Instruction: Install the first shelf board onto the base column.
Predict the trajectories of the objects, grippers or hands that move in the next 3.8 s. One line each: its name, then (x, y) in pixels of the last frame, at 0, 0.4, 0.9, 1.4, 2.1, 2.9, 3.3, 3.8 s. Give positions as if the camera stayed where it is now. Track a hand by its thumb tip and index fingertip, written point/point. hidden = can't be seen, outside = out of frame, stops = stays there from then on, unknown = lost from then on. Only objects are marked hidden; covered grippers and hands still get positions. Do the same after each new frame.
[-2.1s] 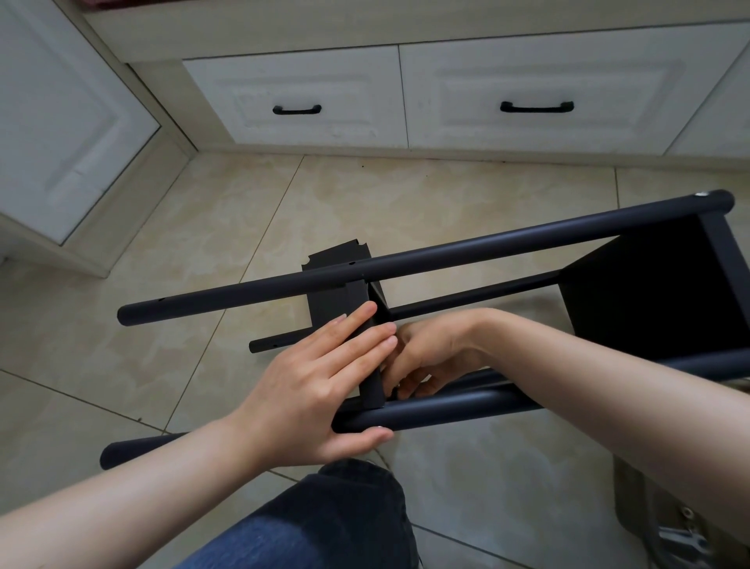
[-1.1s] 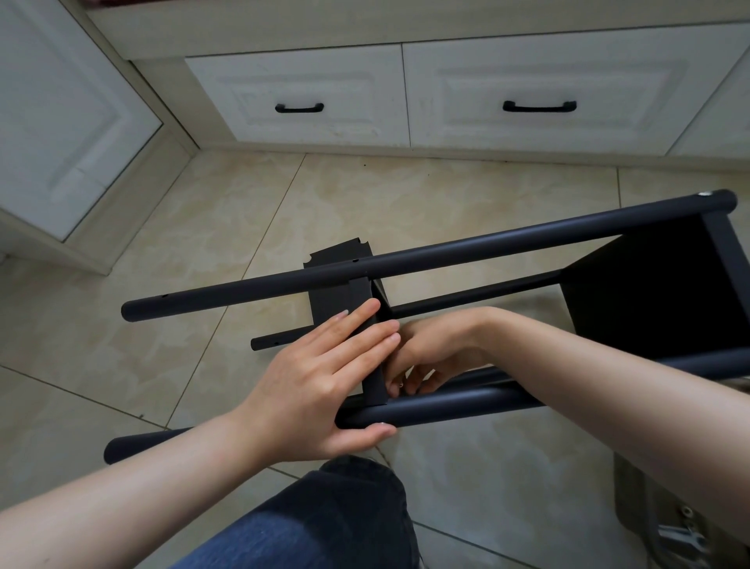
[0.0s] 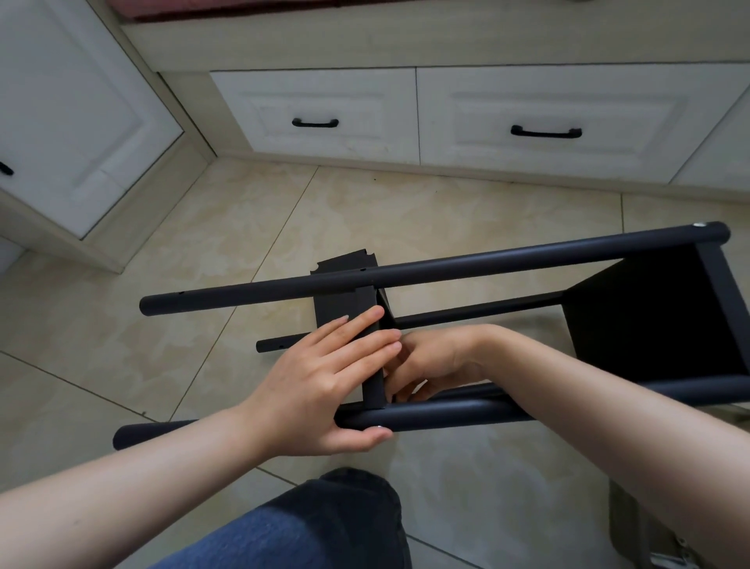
black metal shelf rack: (390, 343) (387, 340) (385, 343) (380, 334) (376, 182) (454, 127) (505, 193) (516, 238)
left hand: (393, 421)/(392, 340) (392, 422)/(395, 333) (348, 441)/(356, 353) (321, 426)/(311, 415) (210, 207)/(204, 171) (384, 136)/(356, 58) (421, 225)/(423, 162) (424, 320)/(422, 266)
right hand: (383, 396)/(369, 392) (395, 349)/(390, 362) (411, 265)/(398, 255) (397, 267)/(388, 257) (447, 115)/(443, 93) (559, 161)/(576, 135) (568, 315)/(601, 298) (573, 380)/(607, 368)

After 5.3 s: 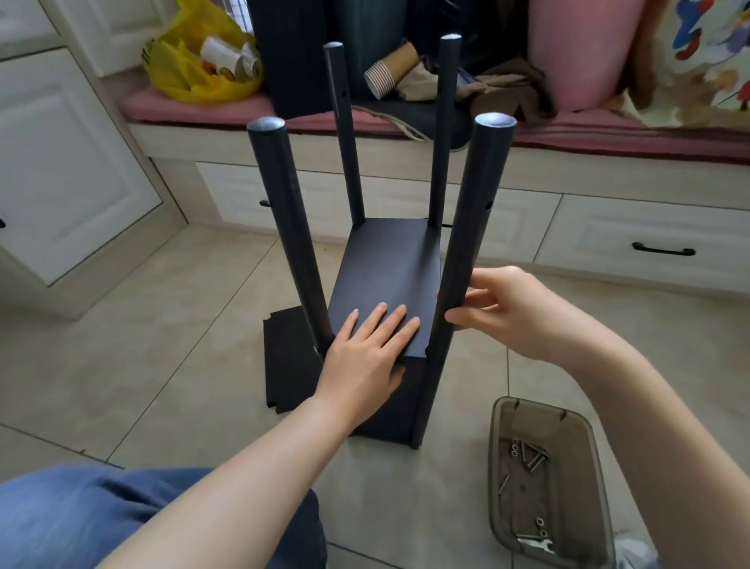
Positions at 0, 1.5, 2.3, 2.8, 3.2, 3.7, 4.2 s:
silver bolt: (504, 483) (504, 483) hidden hidden hidden (460, 462) (481, 376)
left hand: (403, 361)/(414, 313) (439, 362)/(407, 323) stops
right hand: (448, 313)/(435, 304) (518, 428)/(519, 438) (436, 450)/(452, 445) (460, 486)/(453, 479) (459, 496)/(455, 483) (468, 467)/(463, 464) (482, 384)/(485, 383)

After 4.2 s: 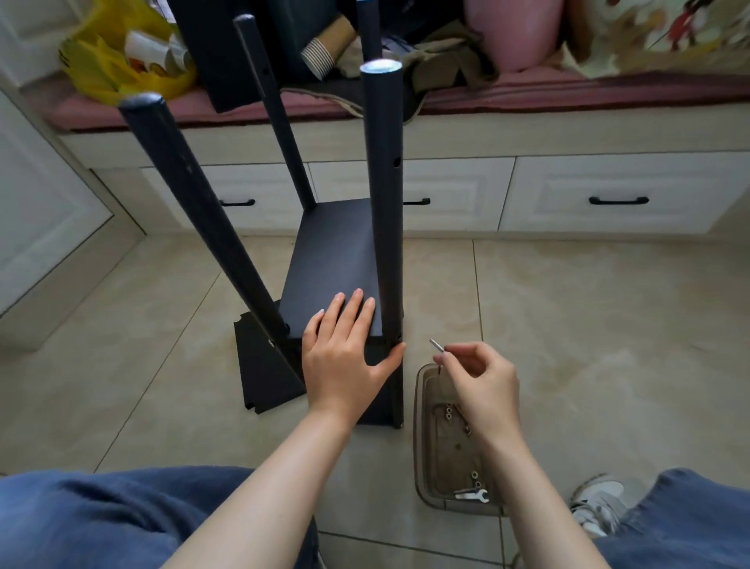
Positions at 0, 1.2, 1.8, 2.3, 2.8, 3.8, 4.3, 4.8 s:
silver bolt: (437, 346) (396, 342) stops
left hand: (397, 338)/(364, 302) (396, 337)/(363, 300) (396, 338)/(363, 300) (396, 337)/(362, 300) (396, 338)/(365, 300) (376, 327)/(380, 330) stops
right hand: (442, 353)/(444, 352) (406, 350)/(404, 341) (404, 349)/(403, 336) (406, 345)/(405, 333) (405, 346)/(404, 333) (405, 348)/(404, 336) (405, 344)/(400, 332) (400, 341)/(406, 342)

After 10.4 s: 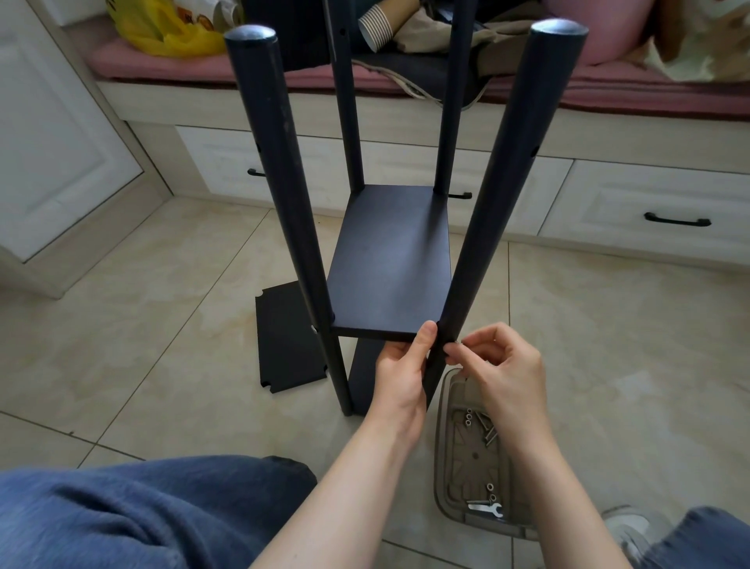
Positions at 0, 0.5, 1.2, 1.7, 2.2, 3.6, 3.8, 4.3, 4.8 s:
left hand: (430, 324)/(433, 323) (433, 324)/(430, 318) (423, 357)/(425, 338) (447, 347)/(433, 310) (446, 342)/(444, 302) (446, 344)/(436, 328) (444, 343)/(434, 323) (447, 343)/(438, 318) (447, 347)/(436, 327)
right hand: (445, 345)/(465, 348) (443, 346)/(460, 352) (446, 343)/(449, 319) (446, 342)/(446, 341) (451, 296)/(431, 311) (471, 429)/(471, 420) (471, 422)/(461, 415) (471, 430)/(470, 427) (477, 376)/(473, 382)

